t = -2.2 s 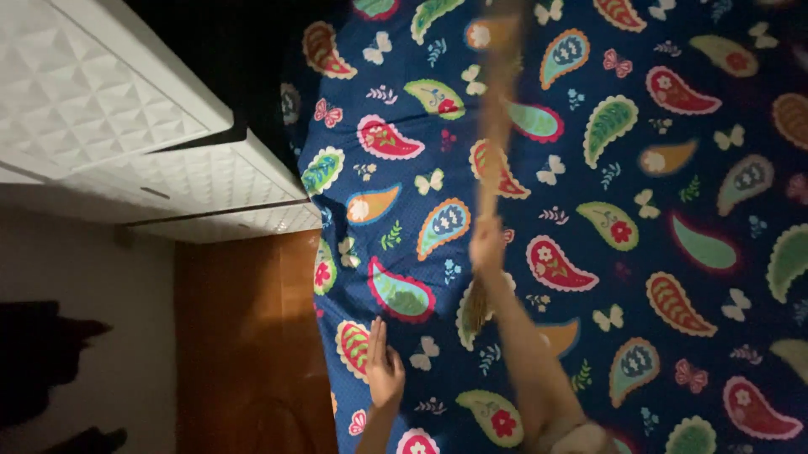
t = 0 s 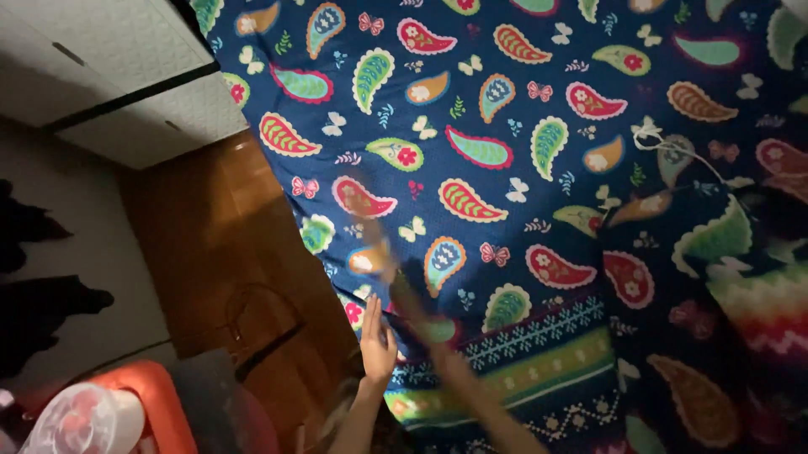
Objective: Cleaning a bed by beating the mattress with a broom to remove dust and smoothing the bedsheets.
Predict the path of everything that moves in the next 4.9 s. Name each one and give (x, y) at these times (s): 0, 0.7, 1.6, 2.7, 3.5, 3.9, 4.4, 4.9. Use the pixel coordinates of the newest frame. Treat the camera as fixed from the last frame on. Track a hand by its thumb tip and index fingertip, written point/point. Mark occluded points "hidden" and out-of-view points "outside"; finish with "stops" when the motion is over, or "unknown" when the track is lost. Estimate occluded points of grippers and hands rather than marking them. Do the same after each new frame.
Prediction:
straw stick broom: (394, 280) (480, 233) (469, 183) (595, 113) (630, 168) (564, 104) (329, 167) (332, 198)
left hand: (384, 321)/(381, 294) (384, 320)/(381, 295) (396, 285)/(399, 261) (429, 210)/(436, 185) (390, 249)/(390, 222) (402, 181)/(398, 157) (369, 180)/(361, 157) (349, 222)/(339, 198)
right hand: (443, 347)/(439, 334) (488, 288)/(476, 293) (490, 256)/(488, 236) (572, 160)/(571, 159) (590, 188)/(592, 193) (537, 133)/(546, 123) (393, 193)/(382, 185) (399, 256)/(387, 246)

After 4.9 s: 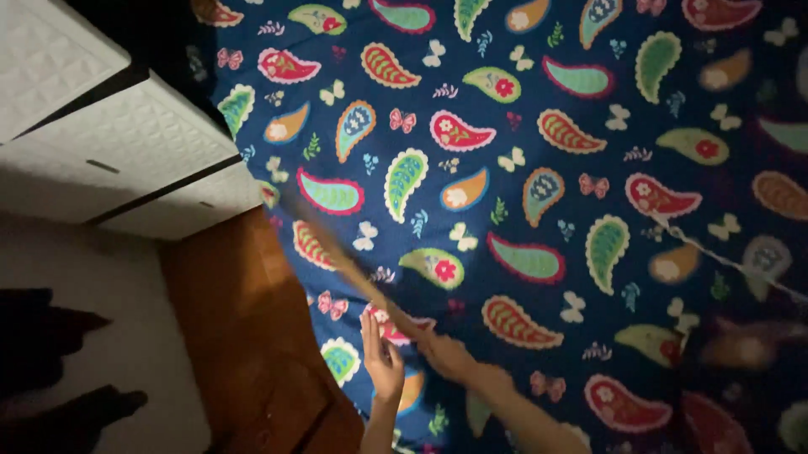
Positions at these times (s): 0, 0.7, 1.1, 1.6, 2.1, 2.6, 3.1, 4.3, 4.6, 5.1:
straw stick broom: (364, 285) (393, 392) (411, 363) (548, 316) (529, 231) (462, 167) (319, 204) (366, 278) outside (426, 409)
left hand: (382, 340)/(372, 316) (389, 450)/(383, 421) outside/(379, 432) (365, 438)/(355, 409) (330, 345)/(320, 313) (311, 284)/(305, 256) (298, 197)/(299, 170) (348, 237)/(369, 228) (363, 271)/(385, 266) (388, 309)/(411, 306)
right hand: (435, 351)/(422, 338) outside/(457, 438) (448, 399)/(447, 386) (513, 348)/(523, 344) (497, 271)/(499, 275) (456, 222)/(472, 215) (358, 267)/(367, 250) (340, 331)/(331, 338) (370, 446)/(360, 453) (360, 443)/(367, 451)

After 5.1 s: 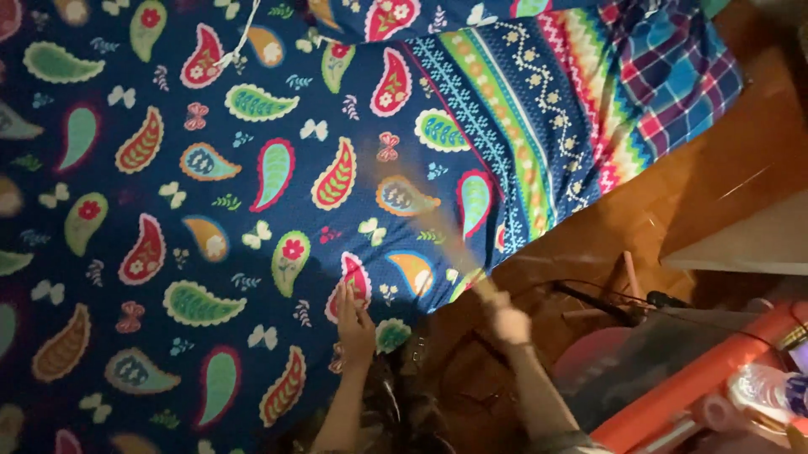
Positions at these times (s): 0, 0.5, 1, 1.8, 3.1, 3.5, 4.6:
straw stick broom: (457, 250) (376, 266) (577, 189) (637, 173) (571, 228) (366, 262) (477, 294)
left hand: (357, 303)/(349, 281) (372, 275)/(368, 250) (388, 236)/(387, 210) (441, 220)/(446, 196) (405, 236)/(400, 213) (341, 275)/(333, 246) (316, 356)/(305, 332)
right hand: (495, 307)/(501, 299) (423, 300)/(425, 284) (552, 226)/(554, 237) (606, 227)/(611, 239) (566, 278)/(567, 273) (412, 320)/(416, 330) (468, 316)/(472, 322)

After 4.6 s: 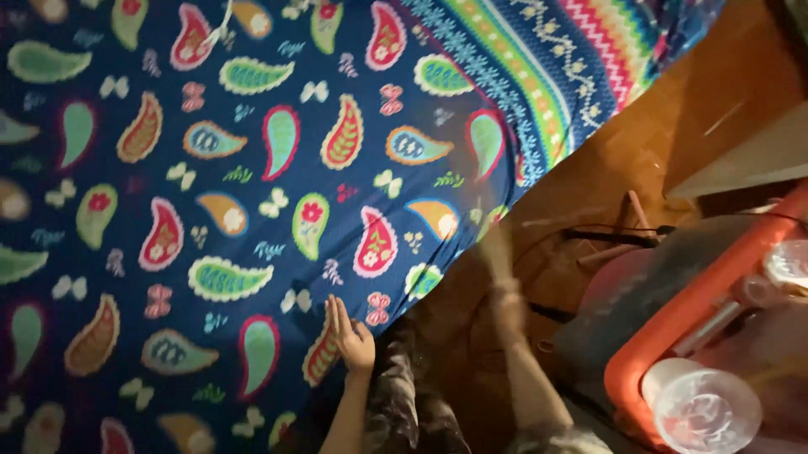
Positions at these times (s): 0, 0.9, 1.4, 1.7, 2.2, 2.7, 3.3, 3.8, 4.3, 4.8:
straw stick broom: (496, 246) (460, 256) (227, 284) (400, 239) (186, 196) (99, 196) (343, 176) (462, 196) (284, 299) (491, 216)
left hand: (349, 320)/(336, 295) (246, 363)/(221, 352) (155, 369)/(125, 368) (169, 330)/(145, 321) (133, 298)/(112, 290) (139, 303)/(113, 294) (205, 248)/(188, 229) (252, 262)/(238, 242) (290, 251)/(279, 228) (373, 255)/(367, 230)
right hand: (491, 269)/(495, 274) (434, 301)/(440, 307) (291, 321)/(290, 312) (372, 279)/(386, 278) (263, 226)/(270, 219) (161, 234)/(171, 221) (332, 246)/(341, 238) (434, 228)/(438, 241) (333, 301)/(338, 291) (479, 267)/(499, 263)

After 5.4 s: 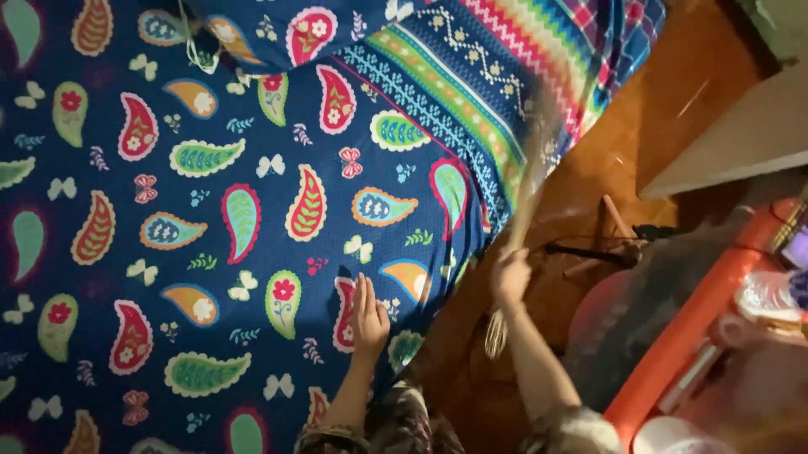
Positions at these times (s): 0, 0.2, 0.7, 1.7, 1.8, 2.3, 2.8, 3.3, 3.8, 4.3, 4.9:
straw stick broom: (525, 212) (382, 273) (548, 147) (459, 198) (510, 179) (528, 166) (555, 143) (534, 185) (360, 303) (372, 291) (422, 293)
left hand: (376, 299)/(368, 275) (374, 280)/(362, 258) (380, 236)/(368, 213) (456, 185)/(452, 161) (464, 180)/(458, 156) (480, 182)/(474, 158) (419, 227)/(410, 209) (408, 254)/(395, 232) (343, 320)/(319, 309) (331, 398)/(308, 394) outside
right hand: (505, 250)/(513, 257) (427, 293)/(433, 291) (538, 202)/(548, 206) (519, 228)/(522, 223) (562, 208)/(561, 202) (552, 213)/(567, 210) (537, 205)/(540, 214) (519, 238)/(528, 247) (437, 326)/(440, 314) (401, 348)/(406, 346) (418, 351)/(430, 358)

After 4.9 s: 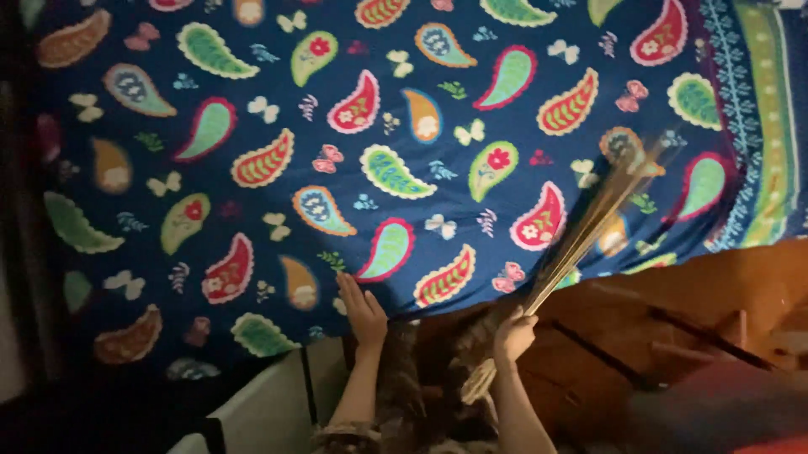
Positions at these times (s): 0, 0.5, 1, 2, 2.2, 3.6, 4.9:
straw stick broom: (562, 262) (350, 280) (401, 240) (591, 247) (689, 255) outside outside
left hand: (365, 288)/(344, 270) (311, 300)/(287, 286) (350, 290)/(332, 272) (494, 264)/(493, 239) (517, 263)/(517, 238) (657, 203)/(665, 176) (678, 200)/(682, 176)
right hand: (518, 303)/(521, 317) (396, 313)/(400, 316) (420, 304)/(432, 303) (603, 310)/(615, 310) (644, 296)/(647, 311) (756, 291)/(762, 307) (789, 291)/(778, 303)

